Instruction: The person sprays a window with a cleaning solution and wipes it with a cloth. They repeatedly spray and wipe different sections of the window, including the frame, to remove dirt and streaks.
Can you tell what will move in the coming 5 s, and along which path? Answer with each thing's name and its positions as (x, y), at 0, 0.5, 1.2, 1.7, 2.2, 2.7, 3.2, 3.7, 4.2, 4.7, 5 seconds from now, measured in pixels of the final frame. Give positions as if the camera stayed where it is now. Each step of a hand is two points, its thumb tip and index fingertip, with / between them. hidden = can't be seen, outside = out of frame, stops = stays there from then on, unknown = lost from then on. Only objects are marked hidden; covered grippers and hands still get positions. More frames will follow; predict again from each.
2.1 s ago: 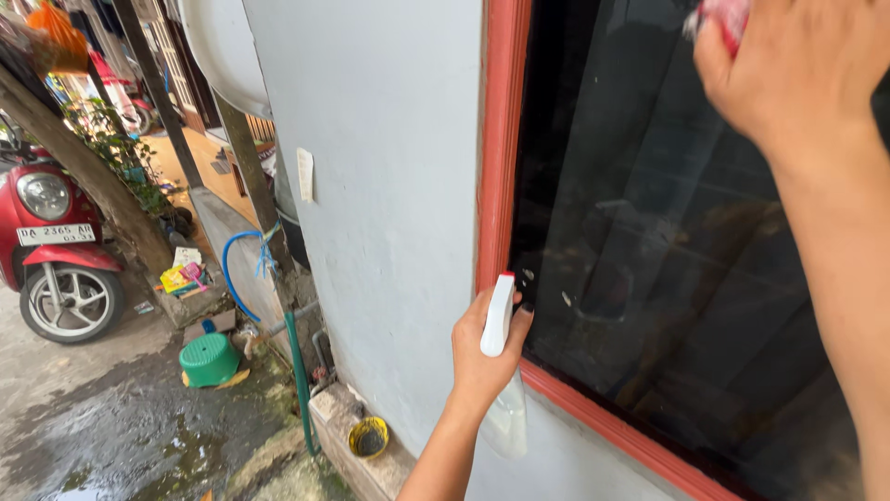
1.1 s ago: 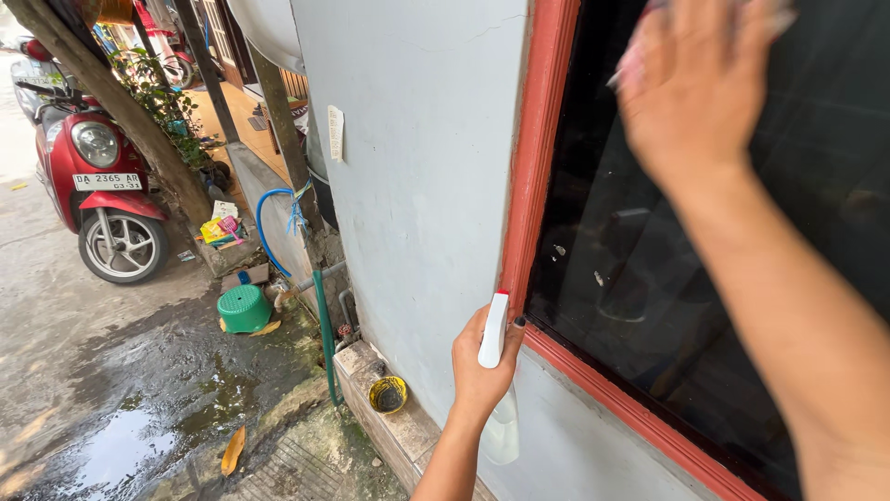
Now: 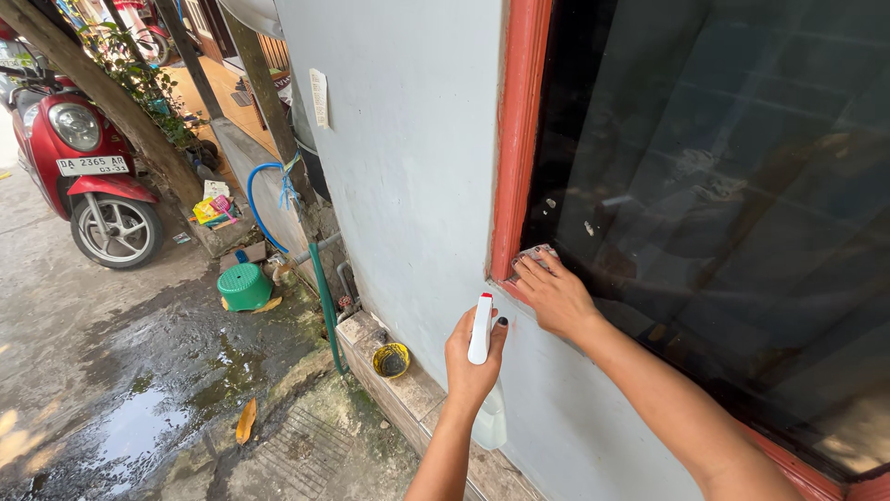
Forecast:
clear spray bottle with white trigger head and red nozzle: (478, 352) (481, 361) (490, 313) (493, 298) (491, 290) (505, 290) (486, 277) (515, 281) (501, 270) (487, 257) (475, 247)
red and white striped cloth: (535, 260) (550, 273) (577, 260) (611, 283) (577, 253) (704, 310) (590, 232) (783, 293) (653, 298) (631, 246) (622, 238)
left hand: (501, 327)/(490, 306) (503, 336)/(493, 317) (513, 291)/(507, 273) (522, 277)/(520, 259) (520, 273)/(521, 250) (538, 275)/(539, 258) (519, 261)/(520, 240) (555, 274)/(561, 255) (541, 263)/(548, 245) (526, 253)/(533, 231) (513, 244)/(523, 224)
right hand: (536, 293)/(524, 275) (547, 309)/(539, 299) (557, 293)/(553, 266) (581, 298)/(581, 266) (552, 265)/(553, 235) (652, 301)/(695, 287) (557, 243)/(567, 211) (741, 294)/(809, 277) (617, 293)/(633, 279) (594, 228)/(601, 231) (593, 220)/(591, 225)

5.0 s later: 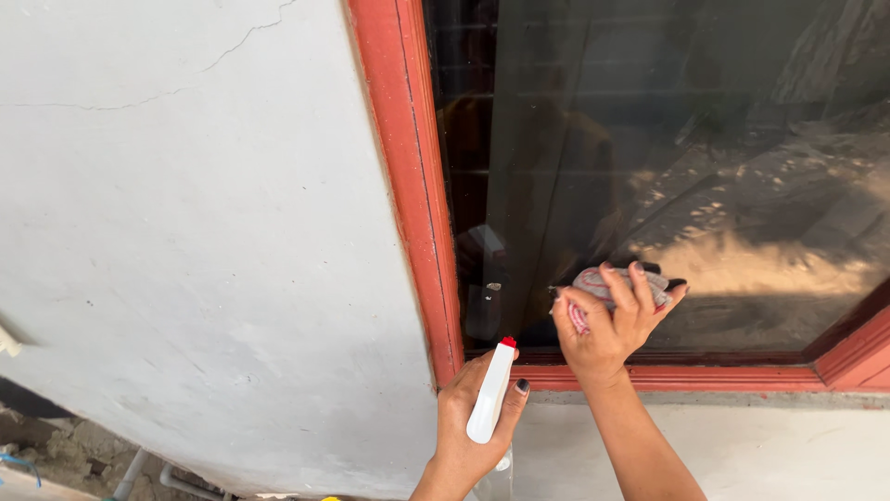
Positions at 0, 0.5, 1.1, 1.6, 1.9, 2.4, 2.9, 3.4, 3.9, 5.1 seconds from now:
clear spray bottle with white trigger head and red nozzle: (483, 420) (442, 412) (422, 408) (398, 417) (391, 422) (380, 425) (380, 417) (397, 423) (415, 423) (472, 399)
red and white striped cloth: (609, 292) (578, 308) (581, 288) (491, 301) (502, 251) (477, 286) (478, 291) (501, 316) (660, 248) (657, 198)
left hand: (525, 384)/(509, 349) (487, 383)/(478, 347) (462, 381)/(456, 346) (438, 385)/(432, 355) (429, 389)/(423, 358) (420, 392)/(416, 360) (418, 379)/(414, 349) (437, 383)/(431, 351) (455, 384)/(448, 353) (520, 370)/(516, 337)
right hand: (561, 287)/(566, 296) (537, 313)/(561, 310) (557, 286)/(560, 292) (466, 308)/(463, 308) (471, 257)/(469, 246) (451, 287)/(438, 279) (454, 291)/(440, 278) (473, 319)/(460, 311) (658, 246)/(683, 229) (635, 202)/(673, 172)

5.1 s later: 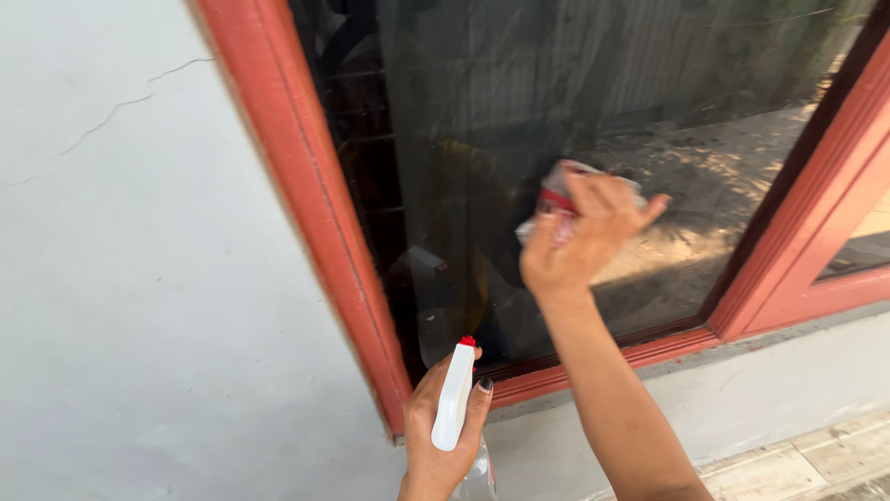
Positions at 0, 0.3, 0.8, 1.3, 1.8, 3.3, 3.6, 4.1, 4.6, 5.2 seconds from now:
clear spray bottle with white trigger head and red nozzle: (448, 424) (487, 414) (508, 410) (511, 404) (521, 402) (575, 402) (568, 409) (465, 434) (380, 442) (416, 439)
red and white striped cloth: (567, 202) (711, 267) (693, 322) (626, 255) (723, 280) (718, 282) (701, 297) (657, 318) (533, 339) (616, 322)
left hand: (486, 383)/(474, 353) (524, 378)/(515, 348) (547, 377)/(536, 347) (548, 372)/(536, 343) (557, 375)/(547, 346) (603, 371)/(585, 345) (596, 378)/(580, 349) (498, 402)/(487, 372) (419, 409)/(411, 380) (450, 405)/(443, 375)
right hand: (551, 208)/(575, 178) (710, 260)/(736, 248) (737, 309)/(738, 301) (604, 268)/(622, 252) (721, 275)/(748, 263) (716, 280)/(741, 268) (701, 290)/(730, 283) (661, 310)/(691, 312) (529, 337)/(569, 332) (622, 313)/(658, 308)

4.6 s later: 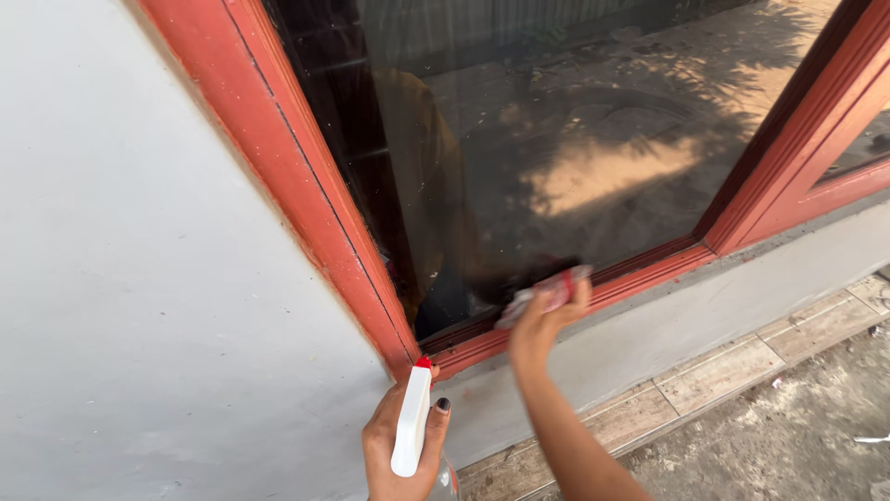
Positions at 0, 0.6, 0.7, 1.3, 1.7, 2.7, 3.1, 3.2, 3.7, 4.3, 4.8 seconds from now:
clear spray bottle with white trigger head and red nozzle: (407, 447) (449, 438) (452, 442) (390, 493) (391, 489) (437, 464) (467, 460) (476, 453) (481, 448) (396, 488) (377, 499)
red and white striped cloth: (545, 294) (632, 261) (646, 253) (471, 291) (474, 319) (555, 291) (570, 292) (545, 297) (609, 276) (606, 279) (476, 325)
left hand: (444, 402)/(428, 369) (480, 392)/(465, 359) (481, 396)/(466, 363) (416, 437)/(397, 402) (419, 435)/(403, 398) (463, 411)/(443, 377) (495, 407)/(476, 375) (503, 404)/(486, 372) (510, 404)/(492, 368) (434, 442)/(420, 406) (418, 452)/(406, 416)
right hand: (541, 292)/(583, 280) (639, 252)/(675, 240) (650, 249)/(684, 239) (445, 317)/(460, 287) (488, 346)/(450, 345) (553, 322)/(530, 322) (556, 325)/(536, 318) (534, 332)/(515, 324) (601, 287)/(629, 256) (597, 283)/(641, 270) (465, 337)/(489, 307)

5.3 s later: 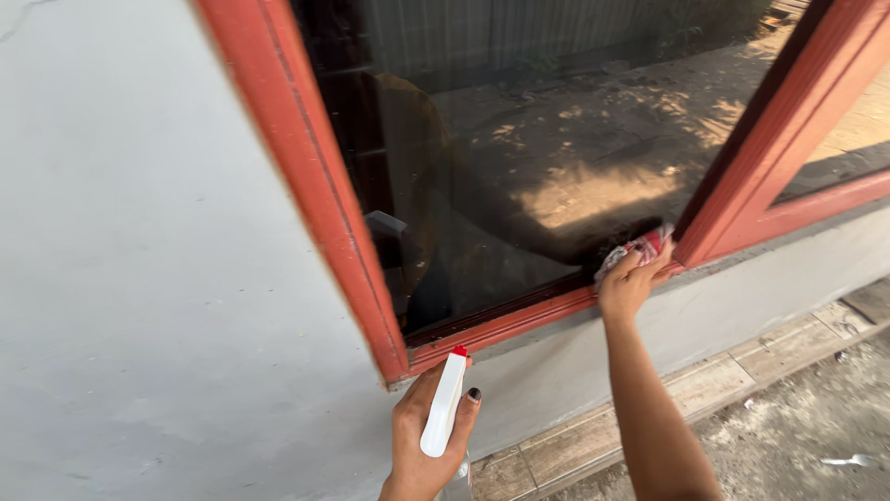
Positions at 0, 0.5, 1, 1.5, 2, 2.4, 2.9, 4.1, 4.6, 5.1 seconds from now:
clear spray bottle with white trigger head and red nozzle: (437, 431) (503, 405) (511, 401) (490, 413) (438, 436) (387, 454) (333, 485) outside (338, 481) (383, 456)
red and white striped cloth: (637, 253) (648, 238) (684, 228) (591, 276) (629, 264) (510, 286) (415, 255) (404, 268) (427, 336) (480, 318)
left hand: (475, 392)/(463, 362) (539, 373)/(521, 343) (547, 365)/(527, 337) (526, 378)/(509, 348) (474, 397)/(459, 364) (421, 410)/(406, 375) (368, 431)/(354, 394) (355, 454)/(340, 415) (374, 429)/(360, 395) (414, 406)/(400, 375)
right hand: (628, 253)/(665, 236) (641, 245)/(676, 220) (681, 227)/(713, 218) (577, 282)/(621, 267) (627, 259)/(659, 251) (494, 291)/(537, 270) (397, 285)/(389, 261) (377, 319)/(370, 282) (412, 372)/(391, 368) (473, 352)/(450, 348)

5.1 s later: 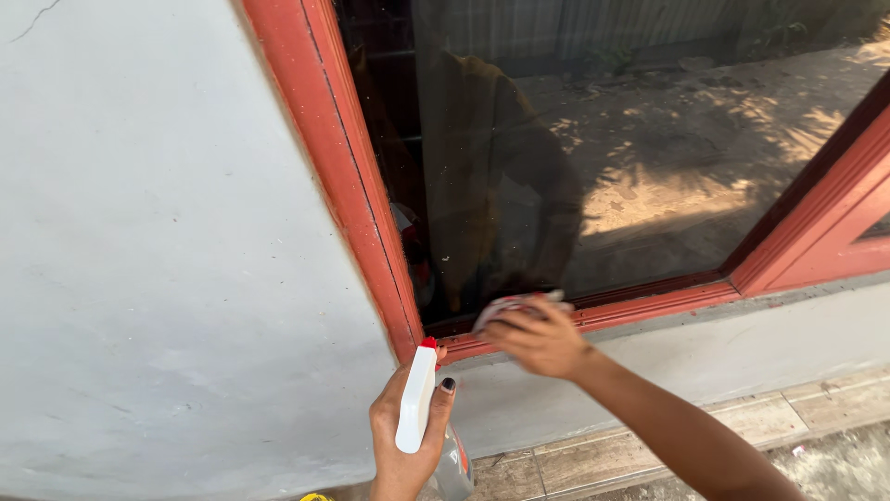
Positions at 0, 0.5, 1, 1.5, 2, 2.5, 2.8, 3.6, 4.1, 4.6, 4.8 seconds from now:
clear spray bottle with white trigger head and red nozzle: (410, 427) (465, 420) (572, 387) (592, 408) (589, 409) (510, 396) (481, 396) (414, 417) (401, 426) stops
red and white striped cloth: (517, 308) (541, 300) (693, 268) (771, 286) (696, 267) (619, 282) (553, 273) (579, 220) (560, 243) (500, 253) (523, 243)
left hand: (445, 384)/(435, 352) (497, 375)/(484, 342) (604, 347)/(587, 314) (614, 364)/(594, 332) (612, 365)/(591, 334) (540, 356)/(523, 324) (518, 358)/(502, 327) (452, 381)/(442, 346) (440, 385)/(430, 355) stops
right hand: (506, 341)/(484, 333) (534, 331)/(511, 326) (681, 293)/(665, 292) (827, 280)/(802, 263) (703, 272)/(736, 249) (604, 290)/(615, 283) (537, 288)/(549, 281) (560, 223)/(578, 208) (547, 256)/(554, 233) (480, 270)/(483, 248) (505, 259)/(509, 238)

